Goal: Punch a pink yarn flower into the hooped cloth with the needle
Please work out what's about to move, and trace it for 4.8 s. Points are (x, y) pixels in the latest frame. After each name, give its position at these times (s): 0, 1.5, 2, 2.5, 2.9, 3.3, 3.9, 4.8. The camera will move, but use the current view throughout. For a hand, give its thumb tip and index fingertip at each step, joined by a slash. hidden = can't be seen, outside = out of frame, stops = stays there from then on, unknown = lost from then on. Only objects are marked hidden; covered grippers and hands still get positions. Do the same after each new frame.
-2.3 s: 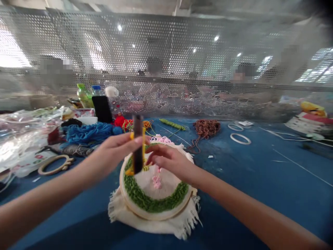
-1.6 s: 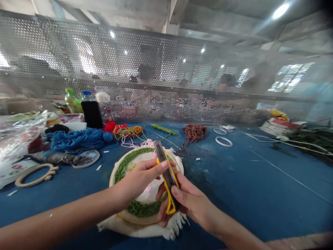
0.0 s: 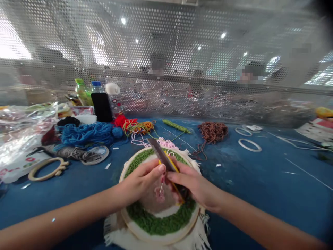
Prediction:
yellow and black utility knife: (166, 167) (192, 196) (197, 209) (194, 224) (189, 222) (182, 212) (195, 200) (185, 207)
left hand: (166, 166)/(174, 167) (150, 193)/(156, 195) (157, 193)/(156, 194) (155, 192)/(152, 194) (156, 194)/(156, 195) (157, 193)/(155, 192) (158, 198)/(153, 198) (156, 193)/(154, 197)
right hand: (167, 174)/(160, 168) (192, 191)/(198, 212) (188, 193)/(193, 212) (184, 200)/(183, 224) (179, 201)/(188, 230) (177, 200)/(183, 222) (194, 204)/(195, 204) (187, 211)/(188, 209)

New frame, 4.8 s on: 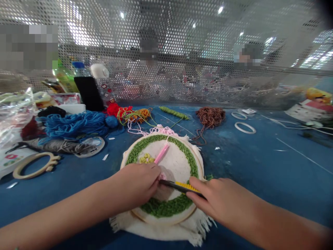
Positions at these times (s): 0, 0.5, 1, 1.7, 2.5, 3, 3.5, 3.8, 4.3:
yellow and black utility knife: (188, 189) (183, 198) (184, 194) (197, 182) (147, 147) (73, 142) outside stops
pink punch needle: (162, 153) (162, 153) (162, 153) (162, 153) (162, 153) (162, 153) (159, 166) (162, 155) (174, 159)
left hand: (159, 180)/(158, 183) (160, 180)/(154, 188) (166, 172)/(161, 183) (155, 154)/(150, 160) (169, 188)/(163, 218) unknown
right hand: (191, 193)/(191, 191) (204, 206)/(193, 199) (193, 200)/(193, 200) (200, 186)/(202, 187) (146, 174)/(149, 154) (140, 170)/(129, 168) (166, 165)/(158, 161) (171, 158)/(161, 154) (177, 157)/(182, 165)

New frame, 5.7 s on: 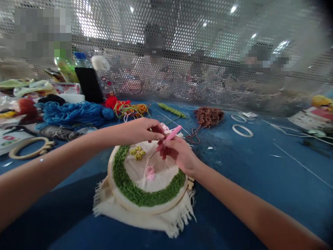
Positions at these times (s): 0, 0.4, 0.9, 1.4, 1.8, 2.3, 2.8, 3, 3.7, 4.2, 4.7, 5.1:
embroidery hoop with cloth and green wreath: (149, 172) (149, 172) (149, 172) (149, 172) (149, 172) (153, 161) (166, 181) stops
pink punch needle: (169, 138) (162, 143) (166, 140) (170, 138) (172, 138) (172, 143) (171, 143) (170, 143) (171, 142) (162, 158) (175, 139) (177, 140)
pink yarn: (164, 128) (162, 128) (160, 127) (157, 127) (157, 127) (161, 127) stops
left hand: (167, 136)/(165, 135) (186, 125)/(180, 139) (179, 125)/(169, 140) (153, 160)/(147, 166) (141, 165)/(135, 169) (125, 157)/(121, 158) (143, 136)/(147, 141) (132, 144)/(129, 147) (141, 160)/(146, 160) (144, 168)/(150, 169) (145, 169)/(150, 170) (136, 165)/(138, 170)
right hand: (163, 143)/(161, 144) (155, 149)/(156, 152) (160, 145)/(159, 147) (164, 140)/(162, 141) (167, 138)/(165, 140) (168, 137)/(169, 151) (165, 141)/(163, 150) (163, 142)/(162, 151) (166, 140)/(163, 150) (150, 159)/(151, 166) (169, 135)/(167, 148) (171, 135)/(167, 146)

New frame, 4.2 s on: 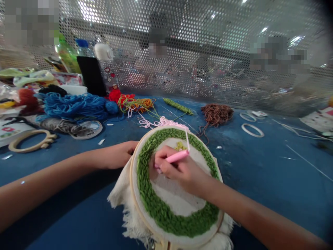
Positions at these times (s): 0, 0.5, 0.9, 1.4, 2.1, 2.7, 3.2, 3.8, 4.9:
embroidery hoop with cloth and green wreath: (176, 185) (178, 185) (178, 183) (178, 183) (174, 181) (172, 176) (173, 176) (174, 178) (173, 182)
pink punch needle: (174, 158) (188, 138) (190, 138) (185, 140) (185, 140) (184, 138) (170, 156) (183, 140) (181, 144)
left hand: (151, 167)/(157, 169) (153, 168)/(157, 169) (143, 163)/(145, 169) (146, 140)/(137, 151) (148, 145)/(138, 155) (149, 143)/(142, 153) (150, 145)/(144, 154) (148, 145)/(142, 156) (149, 149)/(145, 156)
right hand: (159, 158)/(160, 166) (180, 133)/(177, 146) (182, 132)/(178, 144) (178, 134)/(175, 145) (177, 135)/(173, 146) (176, 132)/(172, 144) (157, 155)/(157, 159) (175, 134)/(172, 147) (172, 141)/(169, 153)

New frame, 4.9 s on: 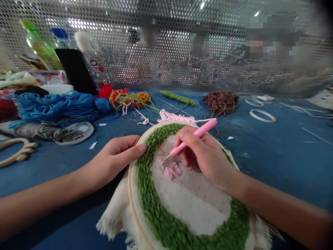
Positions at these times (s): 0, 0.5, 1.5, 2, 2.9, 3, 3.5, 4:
pink punch needle: (193, 138) (185, 151) (206, 132) (202, 135) (200, 136) (201, 134) (198, 139) (201, 132)
right hand: (179, 134)/(177, 151) (166, 151)/(170, 164) (191, 128)/(191, 143) (186, 132)/(187, 148) (186, 131)/(188, 149) (188, 129)/(189, 146) (177, 138)/(178, 156) (188, 125)/(188, 143)

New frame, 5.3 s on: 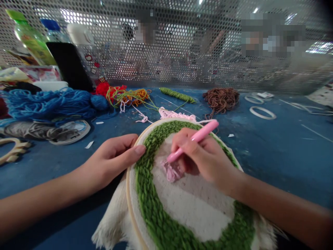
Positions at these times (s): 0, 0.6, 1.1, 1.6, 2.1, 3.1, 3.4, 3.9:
pink punch needle: (193, 141) (199, 132) (188, 161) (199, 136) (202, 134) (200, 134) (192, 154) (196, 147)
right hand: (174, 141)/(175, 157) (187, 125)/(185, 143) (161, 170)/(162, 172) (184, 130)/(184, 149) (188, 126)/(189, 147) (187, 127)/(188, 149) (169, 159)/(174, 175) (172, 152)/(176, 166)

